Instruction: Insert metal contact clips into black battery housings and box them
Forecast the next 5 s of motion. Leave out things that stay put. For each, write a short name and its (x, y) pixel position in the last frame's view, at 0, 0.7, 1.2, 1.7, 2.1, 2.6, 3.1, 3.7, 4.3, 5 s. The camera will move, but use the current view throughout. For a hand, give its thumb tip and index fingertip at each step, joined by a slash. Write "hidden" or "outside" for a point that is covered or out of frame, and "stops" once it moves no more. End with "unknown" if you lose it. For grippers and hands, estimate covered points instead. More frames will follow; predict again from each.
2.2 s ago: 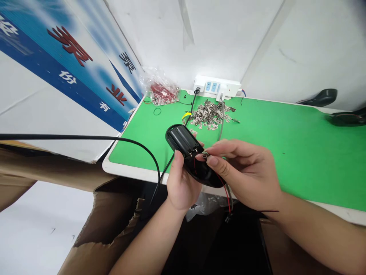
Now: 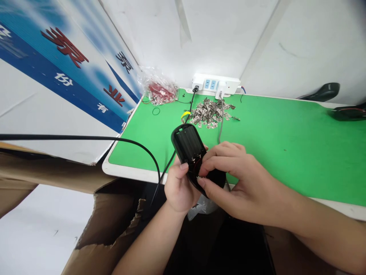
black battery housing: (196, 159) (204, 165) (207, 166) (206, 161) (203, 157) (202, 157) (200, 159) (198, 158) (198, 158) (205, 159)
small metal connector with red wire: (198, 176) (206, 182) (206, 182) (208, 173) (208, 174) (203, 156) (202, 161) stops
left hand: (185, 161)/(199, 149) (195, 155)/(204, 144) (200, 156)/(209, 146) (200, 154)/(202, 140) (199, 156)/(204, 142) (196, 158)/(195, 136) (198, 165)/(191, 139) (195, 166)/(188, 138) (195, 167)/(180, 138) (200, 159)/(201, 137)
right hand: (203, 181)/(201, 184) (202, 164)/(204, 167) (206, 164)/(208, 167) (210, 167)/(210, 170) (208, 173)/(215, 181) (203, 155)/(211, 172) (203, 163)/(213, 179) (204, 160)/(214, 180) (203, 163)/(214, 181) (205, 164)/(212, 177)

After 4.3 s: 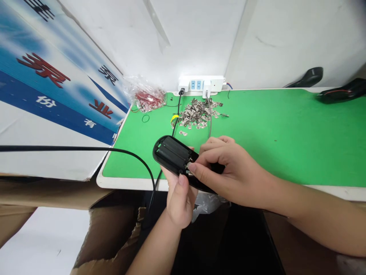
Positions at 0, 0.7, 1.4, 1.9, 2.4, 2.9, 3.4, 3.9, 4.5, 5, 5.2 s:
black battery housing: (185, 162) (192, 162) (192, 164) (190, 163) (195, 164) stops
small metal connector with red wire: (189, 167) (191, 166) (194, 168) (192, 168) (194, 170) (192, 170) (194, 173) (195, 175) (193, 173) (192, 169) (193, 165)
left hand: (182, 172)/(167, 144) (186, 164)/(188, 141) (185, 164)/(186, 140) (187, 166)/(179, 138) (188, 162)/(192, 141) (186, 162)/(194, 146) (189, 165)/(192, 142) (188, 165)/(189, 141) (185, 159)/(194, 143) (187, 159)/(188, 140) (186, 159)/(188, 139)
right hand: (190, 168)/(202, 184) (192, 168)/(202, 179) (189, 166)/(198, 176) (194, 168)/(206, 181) (197, 177)/(200, 182) (192, 176)/(194, 179) (196, 179)/(197, 183) (197, 180)/(197, 182) (209, 176)/(201, 181) (196, 174)/(190, 170) (193, 173)/(193, 171)

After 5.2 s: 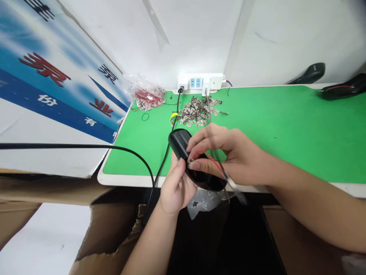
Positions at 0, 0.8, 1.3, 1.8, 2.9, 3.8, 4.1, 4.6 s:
small metal connector with red wire: (190, 161) (199, 162) (212, 170) (201, 173) (193, 168) stops
left hand: (184, 156)/(187, 137) (184, 159)/(185, 137) (180, 156)/(185, 138) (196, 166)/(187, 140) (201, 178)/(182, 136) (202, 182)/(190, 146) (201, 181)/(188, 145) (200, 185)/(188, 145)
right hand: (191, 169)/(190, 167) (197, 162)/(198, 164) (207, 171)/(215, 172) (200, 176)/(201, 175) (188, 164)/(187, 168) (185, 173)/(192, 178) (183, 172)/(191, 177) (185, 168)/(202, 167)

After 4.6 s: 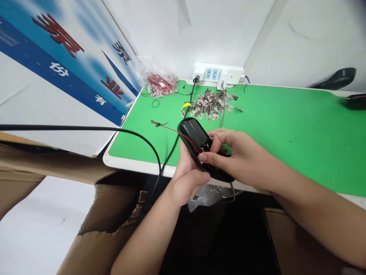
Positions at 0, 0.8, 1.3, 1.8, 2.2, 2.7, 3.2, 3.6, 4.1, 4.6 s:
black battery housing: (201, 149) (204, 142) (185, 150) (184, 147) (182, 146) (189, 153) (192, 158) (192, 160) (193, 160) (190, 161)
metal contact clip: hidden hidden hidden hidden (199, 98) (185, 118) (183, 122) (186, 124) (184, 125) (189, 125)
left hand: (212, 176)/(202, 134) (205, 142)/(191, 128) (188, 139)/(198, 137) unknown
right hand: (196, 157)/(213, 159) (203, 172)/(202, 156) (203, 151)/(193, 148) (188, 123)/(194, 129) (200, 100)/(195, 101) (194, 121)/(186, 123) (192, 123)/(183, 127) (195, 123)/(189, 129) (193, 124)/(187, 129) (189, 126)/(200, 137)

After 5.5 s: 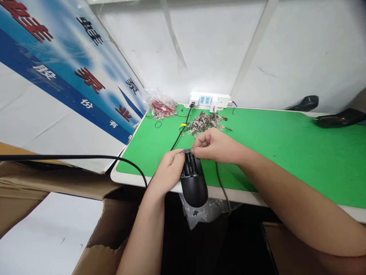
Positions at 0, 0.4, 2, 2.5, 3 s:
black battery housing: (193, 179) (194, 179) outside hidden hidden
left hand: (185, 153)/(187, 165) (184, 154)/(184, 165) (9, 274)/outside unknown
right hand: (193, 154)/(197, 158) (192, 155)/(197, 157) (206, 170)/(187, 158) (196, 162)/(183, 159) (199, 166)/(185, 162)

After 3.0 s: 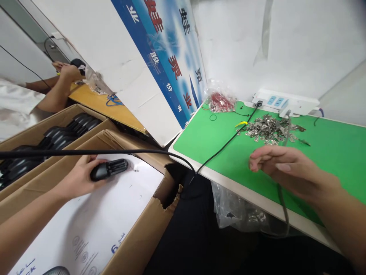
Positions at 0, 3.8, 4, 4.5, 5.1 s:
black battery housing: hidden outside outside outside (294, 138)
right hand: (277, 167)/(255, 158) outside outside outside (320, 128)/(287, 143)

